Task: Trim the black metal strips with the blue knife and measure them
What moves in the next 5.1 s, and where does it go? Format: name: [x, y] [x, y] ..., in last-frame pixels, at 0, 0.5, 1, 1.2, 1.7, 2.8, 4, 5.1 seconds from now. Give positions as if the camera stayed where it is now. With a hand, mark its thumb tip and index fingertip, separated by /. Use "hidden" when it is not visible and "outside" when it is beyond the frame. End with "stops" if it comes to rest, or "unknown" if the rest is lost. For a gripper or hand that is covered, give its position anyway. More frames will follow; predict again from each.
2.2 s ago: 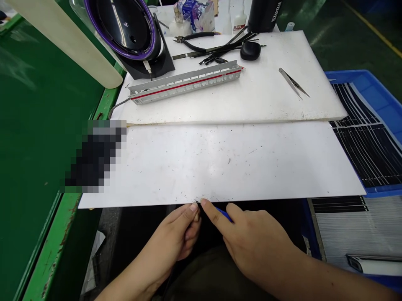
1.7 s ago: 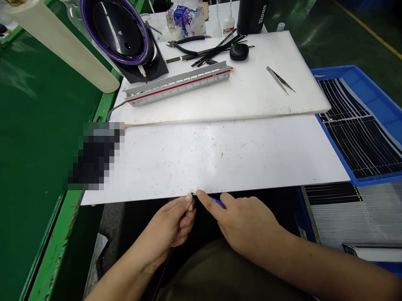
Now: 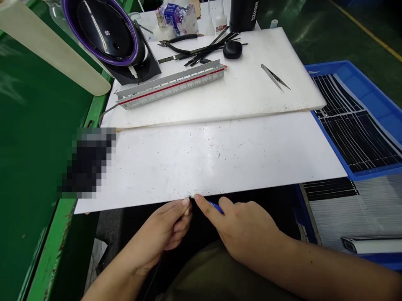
blue utility knife: [218, 208] [221, 207] [220, 211] [222, 209] [219, 202] [218, 199] [215, 210] [216, 210]
long black metal strip: [155, 273] [154, 272] [138, 293] [137, 296] hidden [184, 203] [184, 201] [157, 281]
left hand: [190, 199]/[184, 219] [190, 199]/[184, 218] [187, 201]/[184, 219] [186, 205]/[185, 221] [173, 212]/[178, 232] [182, 201]/[183, 219] [184, 200]/[182, 223] [186, 201]/[186, 220]
right hand: [226, 222]/[198, 197] [221, 221]/[197, 196] [230, 222]/[197, 202] [228, 220]/[199, 201] [231, 215]/[212, 189] [221, 219]/[197, 193] [218, 224]/[192, 200] [216, 223]/[195, 198]

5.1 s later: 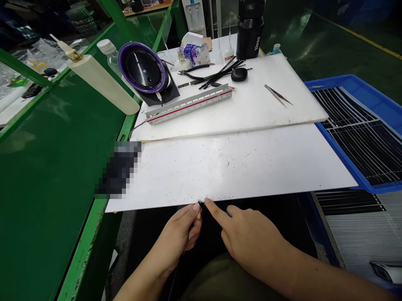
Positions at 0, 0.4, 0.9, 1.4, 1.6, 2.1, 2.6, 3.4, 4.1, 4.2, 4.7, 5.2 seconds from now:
blue utility knife: [227, 214] [226, 215] [225, 212] [226, 213] [225, 214] [227, 212] [228, 213] [228, 211] [229, 210] [228, 211] [229, 211] [232, 208]
long black metal strip: [175, 273] [200, 204] [199, 204] [200, 203] [200, 203] [199, 204] [200, 204] [199, 204] [199, 204] [199, 203] [198, 204] [181, 253]
right hand: [227, 226]/[207, 202] [229, 227]/[205, 201] [227, 224]/[206, 200] [227, 227]/[205, 201] [229, 228]/[205, 201] [228, 225]/[207, 200] [228, 226]/[207, 201] [228, 223]/[207, 199] [229, 222]/[208, 198] [228, 222]/[207, 199] [229, 223]/[208, 199] [234, 220]/[213, 194]

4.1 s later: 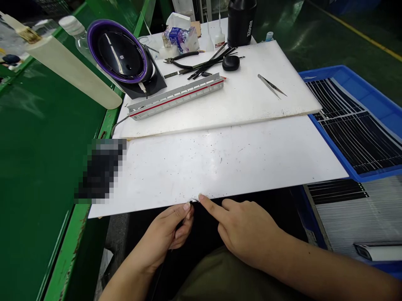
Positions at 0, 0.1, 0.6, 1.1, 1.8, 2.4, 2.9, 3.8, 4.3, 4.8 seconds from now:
blue utility knife: [223, 208] [222, 209] [223, 209] [226, 206] [220, 208] [222, 210] [220, 211] [217, 215] [214, 215] [216, 212]
long black metal strip: [191, 204] [191, 204] [190, 204] [172, 258] [169, 267] [171, 268] [171, 269] [176, 265] [168, 270] [163, 275]
right hand: [223, 221]/[201, 197] [222, 221]/[200, 199] [223, 222]/[201, 198] [228, 218]/[205, 193] [221, 221]/[198, 198] [223, 223]/[201, 198] [221, 225]/[199, 198] [221, 229]/[196, 198] [220, 232]/[197, 200] [217, 229]/[197, 200]

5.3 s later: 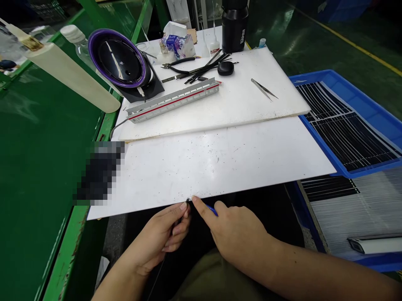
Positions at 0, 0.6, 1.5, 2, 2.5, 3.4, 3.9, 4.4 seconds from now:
blue utility knife: [214, 212] [251, 161] [251, 157] [252, 163] stops
long black metal strip: [161, 268] [166, 258] [189, 213] [209, 214] [211, 205] [210, 166] [228, 149] [234, 151]
left hand: [186, 203]/[185, 219] [181, 206]/[196, 209] [192, 213]/[199, 224] [211, 214]/[216, 248] [180, 220]/[196, 220] [125, 196]/[121, 185] [126, 172]/[123, 155] [135, 117]/[130, 115]
right hand: [219, 225]/[195, 199] [256, 168]/[237, 142] [248, 171]/[234, 158] [212, 209]/[211, 213] [279, 154]/[272, 164] [281, 145]/[279, 139] [294, 139]/[291, 136] [298, 138]/[291, 137]

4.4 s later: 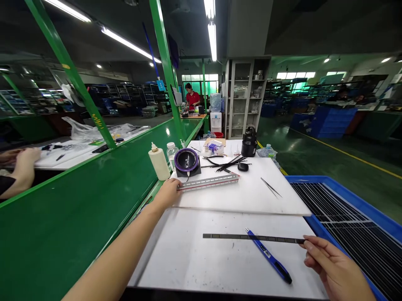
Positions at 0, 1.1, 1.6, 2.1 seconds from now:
grey model train shell with red stripe: [208, 182] [237, 221] [237, 227] [247, 228]
left hand: [185, 189]/[183, 187] [181, 244]/[176, 246] [186, 248]/[179, 246] [192, 243]/[182, 247]

